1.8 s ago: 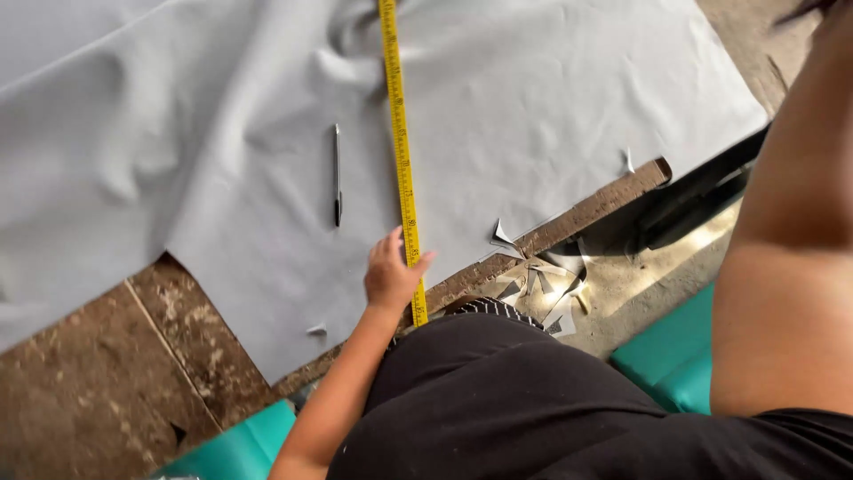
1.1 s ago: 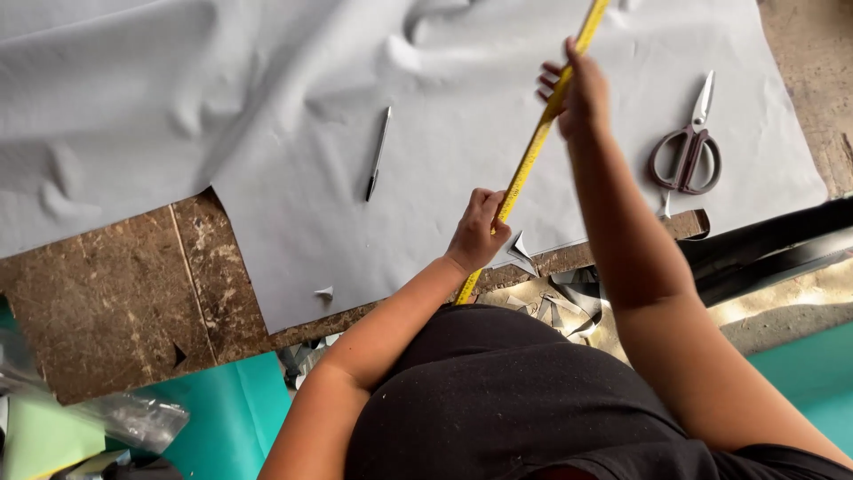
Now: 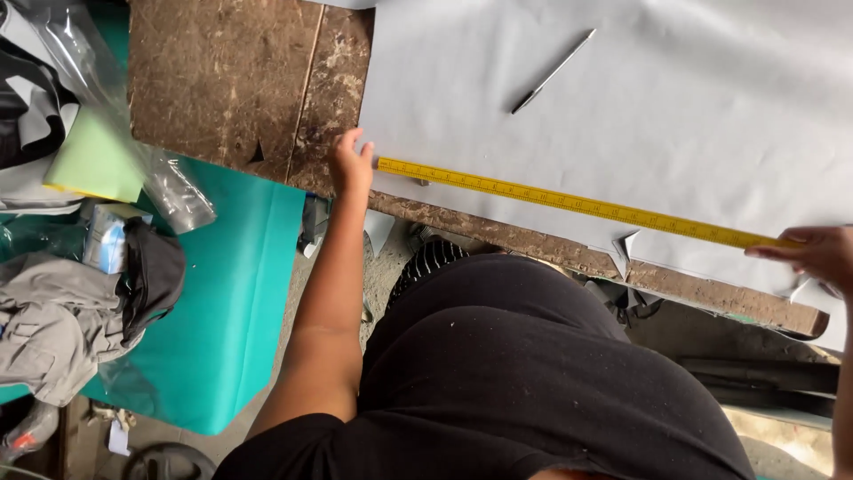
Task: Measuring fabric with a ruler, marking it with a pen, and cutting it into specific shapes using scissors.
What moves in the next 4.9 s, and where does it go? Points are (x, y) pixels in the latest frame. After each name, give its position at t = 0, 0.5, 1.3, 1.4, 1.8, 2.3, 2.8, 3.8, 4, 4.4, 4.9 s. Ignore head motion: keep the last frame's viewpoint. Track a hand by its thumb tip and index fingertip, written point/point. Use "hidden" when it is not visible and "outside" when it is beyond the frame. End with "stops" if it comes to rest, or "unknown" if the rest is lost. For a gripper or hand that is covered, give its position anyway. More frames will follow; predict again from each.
long yellow ruler: (660, 223) (634, 212) (616, 207) (614, 207) (610, 207) (600, 202) (628, 214) (631, 237) (628, 237) (631, 241) (635, 242)
ballpoint pen with black cap: (553, 72) (553, 72) (662, 132) (651, 161) (650, 185) (643, 201) (626, 201) outside outside outside outside
left hand: (367, 145)/(361, 131) (366, 151)/(353, 130) (363, 152)/(338, 116) (362, 153)/(340, 117) (362, 157)/(344, 123) (362, 157)/(347, 124) (364, 160)/(346, 129) (361, 155)/(340, 140) (363, 157)/(341, 142) stops
right hand: (759, 253)/(765, 256) (680, 203)/(702, 190) (667, 111)/(645, 138) (669, 131)/(622, 147) (631, 166)/(616, 192) (609, 168)/(601, 189) (589, 173)/(595, 192) outside outside outside outside

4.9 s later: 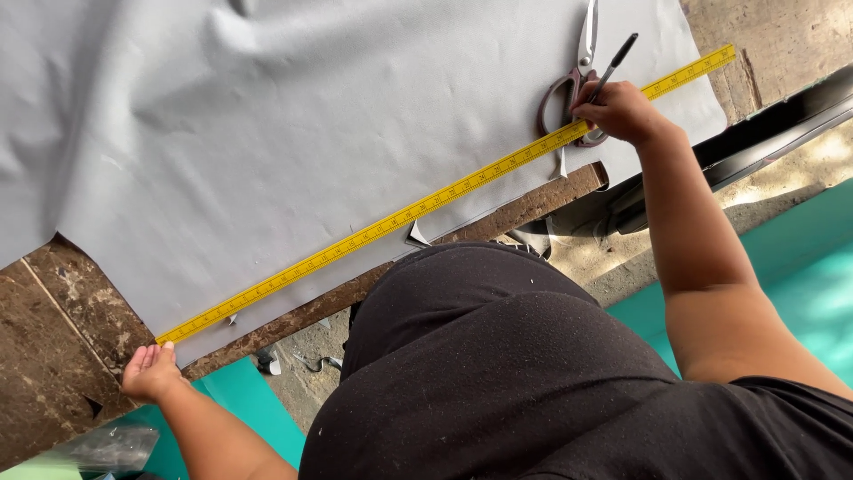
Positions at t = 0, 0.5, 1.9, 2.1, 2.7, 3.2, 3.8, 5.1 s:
long yellow ruler: (456, 189) (464, 178) (363, 121) (365, 121) (388, 115) (412, 111) (414, 106) (387, 187)
ballpoint pen with black cap: (608, 73) (570, 82) (541, 66) (513, 60) (319, 125) (349, 112) (557, 37) (408, 231)
scissors with dark maroon handles: (581, 79) (580, 69) hidden hidden (705, 49) stops
left hand: (168, 340)/(141, 345) (159, 344)/(143, 337) (127, 262)/(100, 249) (129, 266)/(68, 262) (117, 268)/(43, 286) (122, 262)/(37, 293) (111, 264)/(57, 275) (287, 204)/(282, 192)
right hand: (576, 107)/(575, 111) (569, 95)/(597, 63) (523, 34)/(520, 25) (494, 41)/(504, 28) (295, 144)/(294, 145) (312, 136)/(313, 137) (519, 44)/(519, 47) (374, 235)/(379, 185)

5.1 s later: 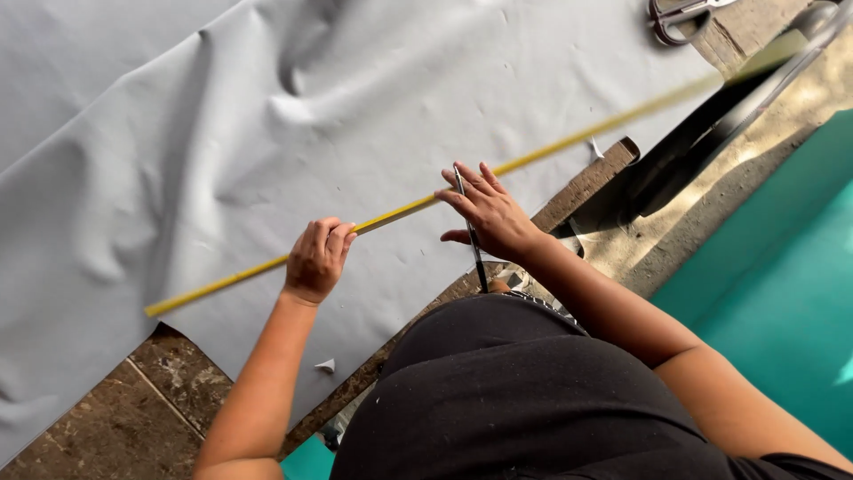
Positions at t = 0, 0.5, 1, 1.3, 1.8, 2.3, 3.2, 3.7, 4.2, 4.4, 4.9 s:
long yellow ruler: (440, 197) (569, 251) (576, 258) (568, 247) (551, 235) (533, 219) (535, 228) (339, 130) outside (309, 379) (389, 374)
ballpoint pen with black cap: (471, 229) (598, 274) (597, 279) (587, 267) (586, 165) (514, 124) (569, 140) (537, 191) (441, 234) (444, 225) (368, 244)
left hand: (355, 234)/(349, 225) (498, 167)/(490, 133) (505, 174)/(473, 131) (506, 174)/(471, 130) (508, 183)/(471, 146) (505, 180)/(471, 151) (480, 185)/(444, 164) (420, 185)/(412, 166) outside (351, 442)/(346, 429) (414, 414)/(429, 411)
right hand: (439, 242)/(436, 194) (568, 254)/(569, 268) (575, 262)/(573, 272) (564, 250)/(567, 265) (541, 153)/(547, 144) (485, 134)/(484, 135) (570, 127)/(555, 120) (505, 199)/(523, 193) (395, 238)/(397, 236) (405, 233)/(400, 230) (345, 258)/(329, 257)

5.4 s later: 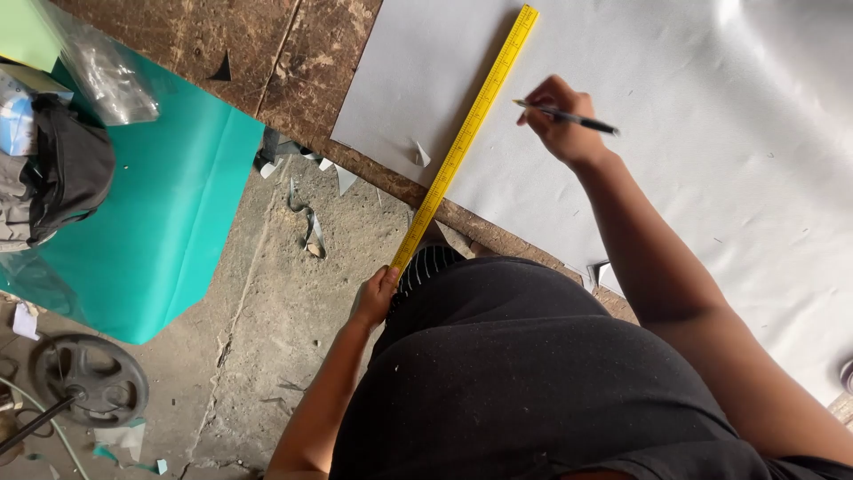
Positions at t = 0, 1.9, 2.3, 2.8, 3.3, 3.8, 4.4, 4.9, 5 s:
long yellow ruler: (414, 233) outside (579, 184) (605, 183) (599, 184) (616, 187) (591, 182) (624, 159) (655, 141)
ballpoint pen with black cap: (566, 116) (747, 250) (706, 284) (746, 294) (758, 300) (607, 123) (721, 236) (796, 281) (810, 263)
left hand: (395, 270)/(401, 281) outside (533, 161)/(538, 165) (466, 112)/(414, 69) (473, 112)/(420, 68) (488, 119)/(429, 71) (475, 114)/(421, 70) (483, 73)/(423, 26) (495, 42)/outside
right hand: (524, 109)/(529, 106) (686, 215)/(800, 188) (683, 273)/(705, 254) (732, 274)/(771, 277) (744, 280)/(772, 280) (591, 122)/(597, 108) (705, 229)/(702, 224) (775, 263)/(804, 259) (781, 248)/(813, 243)

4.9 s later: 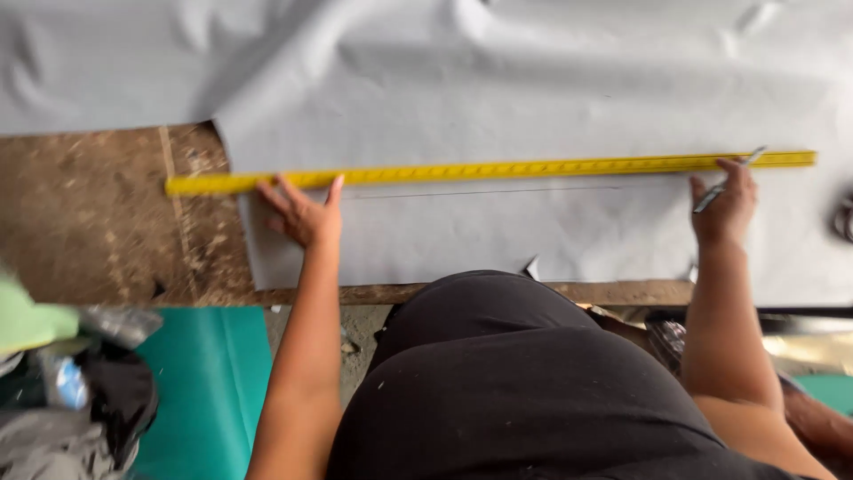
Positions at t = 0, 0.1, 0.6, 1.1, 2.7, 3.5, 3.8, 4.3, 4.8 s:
long yellow ruler: (493, 171) (508, 142) (480, 117) (477, 114) hidden hidden hidden hidden hidden
ballpoint pen with black cap: (729, 180) (730, 156) (734, 126) (326, 85) hidden hidden hidden hidden hidden
scissors with dark maroon handles: (844, 219) (844, 219) (844, 219) (844, 219) (844, 219) outside (708, 291) (485, 345) (476, 315)
left hand: (340, 176)/(275, 172) (334, 149)/(269, 145) (333, 126)/(264, 122) (339, 126)/(270, 119) (306, 118)/(267, 112) (459, 233)/(463, 228) (462, 279)/(464, 253) (461, 281)/(464, 252) (462, 272)/(459, 269)
right hand: (700, 173)/(722, 157) (697, 157)/(719, 138) (704, 116)/(724, 104) (311, 88)/(311, 88) unknown

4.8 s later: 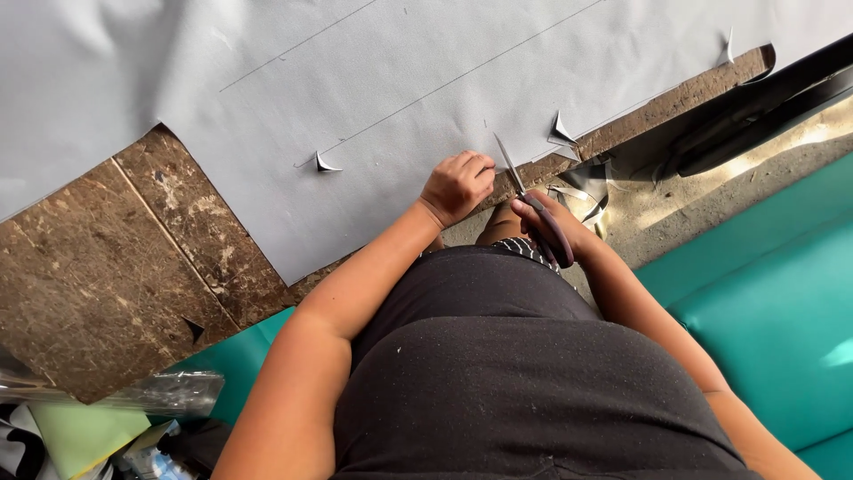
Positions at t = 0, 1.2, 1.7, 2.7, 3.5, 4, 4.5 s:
scissors with dark maroon handles: (530, 207) (483, 124) (491, 70) (435, 68) (348, 135) (285, 171) (223, 214)
large light grey fabric sheet: (353, 40) (353, 40) (353, 40) (377, 25) (384, 18) (385, 15) (387, 21)
left hand: (493, 175)/(489, 175) (488, 179)/(482, 160) (473, 178)/(483, 143) (484, 187)/(485, 151) (477, 185)/(485, 155) (486, 188)/(489, 158) (487, 187)/(493, 159)
right hand: (512, 203)/(517, 212) (477, 119)/(489, 138) (504, 95)/(516, 105) (478, 96)/(476, 91) (399, 156)/(395, 127) (340, 183)/(352, 161) (268, 233)/(286, 199)

